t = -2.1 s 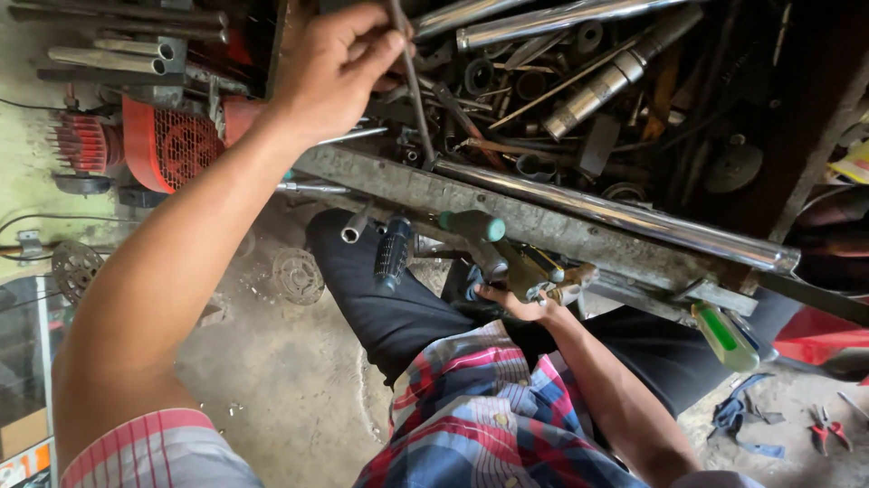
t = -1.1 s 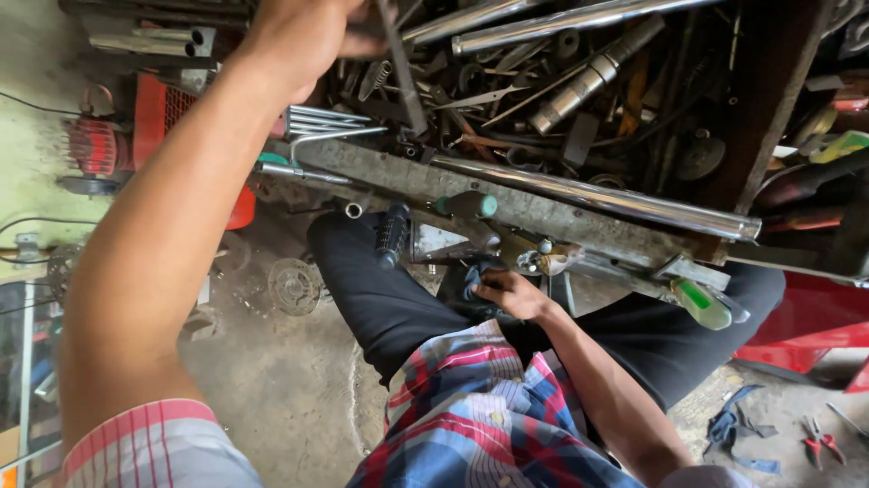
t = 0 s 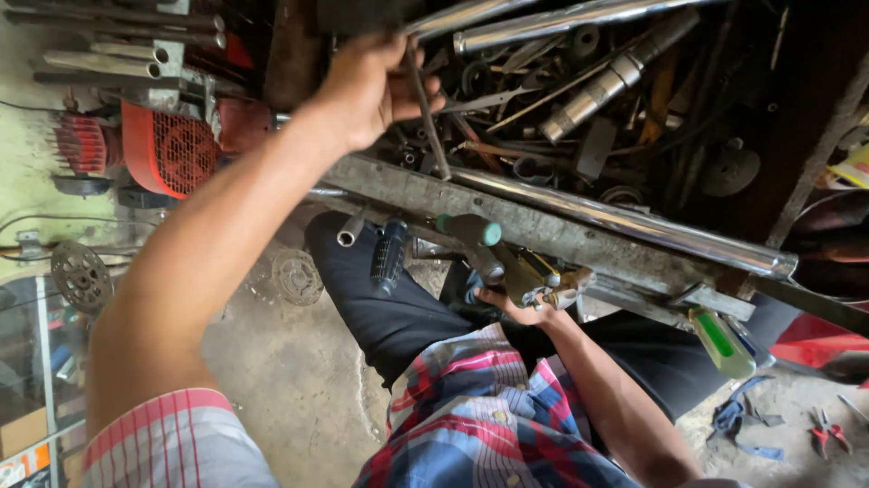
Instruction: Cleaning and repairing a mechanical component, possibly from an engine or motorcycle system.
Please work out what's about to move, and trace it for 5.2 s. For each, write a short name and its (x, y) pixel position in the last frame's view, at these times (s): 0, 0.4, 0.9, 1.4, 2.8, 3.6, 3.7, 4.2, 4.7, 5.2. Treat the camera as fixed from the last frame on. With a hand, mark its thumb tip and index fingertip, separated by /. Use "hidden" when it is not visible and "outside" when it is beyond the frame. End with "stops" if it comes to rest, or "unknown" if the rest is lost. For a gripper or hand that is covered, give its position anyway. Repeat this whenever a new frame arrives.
metal T-handle wrench: (418, 88) (307, 76) (323, 87) (336, 95) hidden (188, 339) (183, 374) (290, 403) (431, 330) (474, 363)
dark blue-grey rag: (474, 287) (470, 292) (467, 288) (468, 289) (471, 293) (473, 295) (472, 302) (479, 338) (440, 369) (475, 355)
left hand: (396, 32)/(411, 45) outside/(307, 21) outside outside/(329, 13) (361, 9)/(363, 34) (33, 295)/(119, 322) (41, 339)/(123, 361) (240, 376)/(283, 378) (421, 358)/(440, 330) (479, 386)/(475, 358)
right hand: (476, 292)/(484, 281) (474, 300)/(481, 287) (473, 299)/(480, 286) (473, 301)/(479, 286) (474, 303)/(482, 294) (493, 312)/(483, 307) (496, 318)/(486, 314) (530, 359)/(504, 337) (439, 370)/(435, 354) (485, 346)/(474, 336)

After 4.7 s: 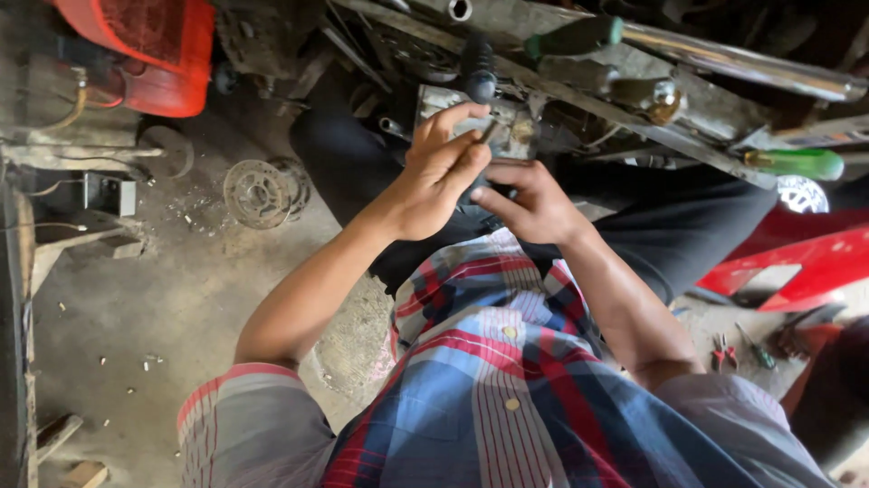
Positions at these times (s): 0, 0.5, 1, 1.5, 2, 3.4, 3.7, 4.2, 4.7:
metal T-handle wrench: (486, 134) (523, 179) (499, 174) (480, 160) (484, 162) (496, 159) (492, 160) (480, 144) (477, 133)
dark blue-grey rag: (478, 197) (500, 200) (518, 202) (496, 194) (486, 165) (506, 160) (501, 192) (498, 156) (508, 157)
left hand: (480, 156)/(487, 146) (530, 198)/(521, 179) (493, 217)/(498, 208) (475, 199)/(471, 183) (481, 211)/(490, 195) (501, 181)/(505, 169) (497, 173)/(497, 160) (484, 161)/(480, 150) (468, 166)/(449, 138)
right hand: (479, 195)/(472, 182) (503, 201)/(493, 190) (526, 180)/(502, 188) (503, 176)/(489, 183) (494, 152)/(493, 180) (503, 165)/(503, 174) (509, 156)/(489, 176) (491, 168)/(501, 170) (503, 164)/(507, 170)

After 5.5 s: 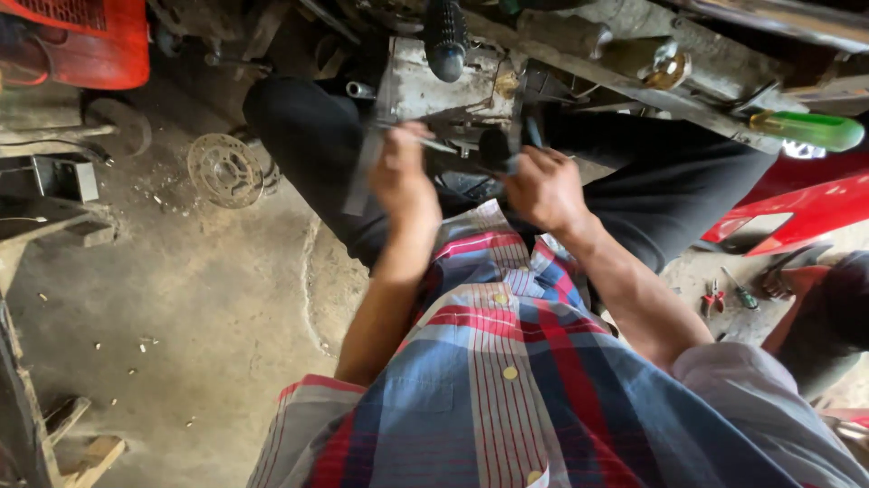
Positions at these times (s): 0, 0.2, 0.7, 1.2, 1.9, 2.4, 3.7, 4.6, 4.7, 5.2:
metal T-handle wrench: (377, 133) (360, 120) (336, 148) (328, 188) (305, 121) (334, 113) (361, 102) (373, 114) (367, 109) (341, 101)
dark blue-grey rag: (513, 142) (535, 146) (495, 162) (415, 166) (362, 133) (395, 146) (409, 147) (410, 144) (413, 134) (427, 120)
left hand: (407, 135)/(422, 133) (376, 132)/(391, 126) (355, 166)/(367, 157) (345, 206)/(358, 184) (318, 128)/(330, 117) (351, 115)/(362, 108) (360, 138)/(355, 135) (359, 133)/(356, 113) (356, 131)/(350, 102) (333, 121)/(310, 84)
right hand: (501, 175)/(515, 171) (536, 158)/(535, 170) (533, 124)/(485, 130) (438, 130)/(399, 143) (392, 155)/(375, 150) (403, 146)/(394, 147) (410, 153)/(410, 158) (421, 154)/(413, 151) (421, 145)/(414, 144) (423, 141)/(419, 126)

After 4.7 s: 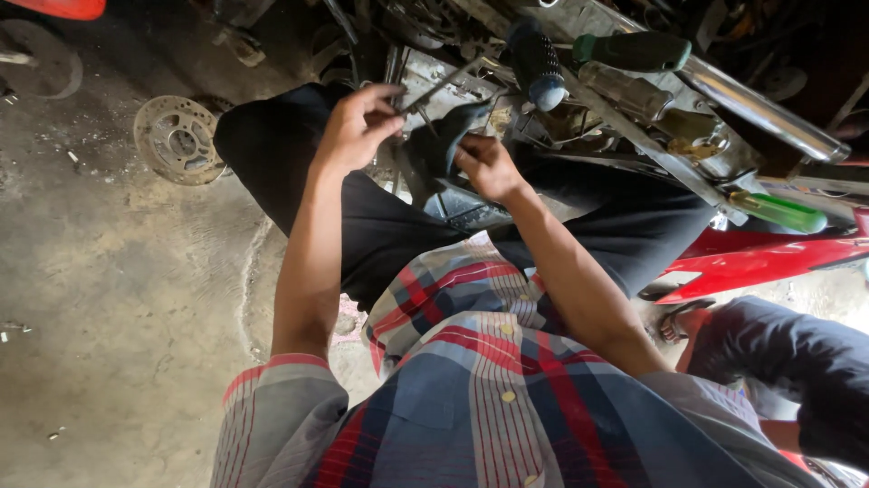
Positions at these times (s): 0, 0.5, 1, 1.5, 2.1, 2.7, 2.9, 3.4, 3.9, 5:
metal T-handle wrench: (418, 104) (395, 90) (421, 102) (408, 124) (410, 97) (431, 119) (423, 118) (409, 120) (415, 119) (427, 119)
dark blue-grey rag: (448, 141) (481, 131) (438, 113) (443, 107) (425, 113) (441, 162) (439, 151) (445, 123) (454, 160) (460, 159)
left hand: (401, 123)/(402, 93) (381, 107)/(368, 63) (394, 126)/(391, 86) (407, 132)/(400, 98) (403, 142)/(398, 102) (417, 143)/(413, 113) (416, 141)/(408, 110) (406, 133)/(388, 108) (402, 135)/(391, 102) (416, 130)/(407, 98)
right hand: (454, 154)/(445, 151) (472, 151)/(471, 136) (424, 124)/(421, 114) (430, 130)/(433, 116) (425, 140)/(421, 123) (439, 146)/(426, 138) (444, 145)/(433, 132) (449, 143)/(444, 128) (453, 166)/(452, 167) (470, 160)/(462, 150)

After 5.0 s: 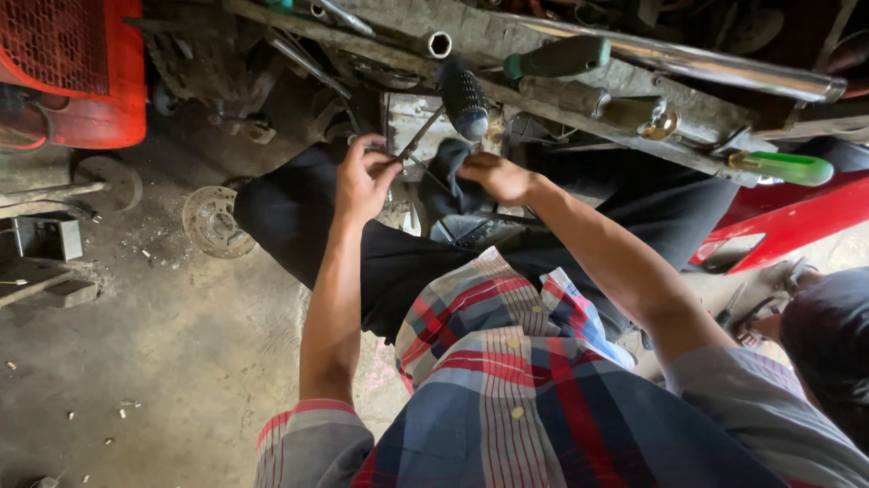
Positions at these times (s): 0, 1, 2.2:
metal T-handle wrench: (406, 153) (389, 140) (379, 131)
dark blue-grey rag: (452, 179) (451, 179) (425, 180)
left hand: (399, 166)/(383, 141) (378, 151)/(361, 138) (366, 145)/(348, 136)
right hand: (460, 177)/(453, 169) (448, 191)/(445, 179) (429, 176)/(418, 181)

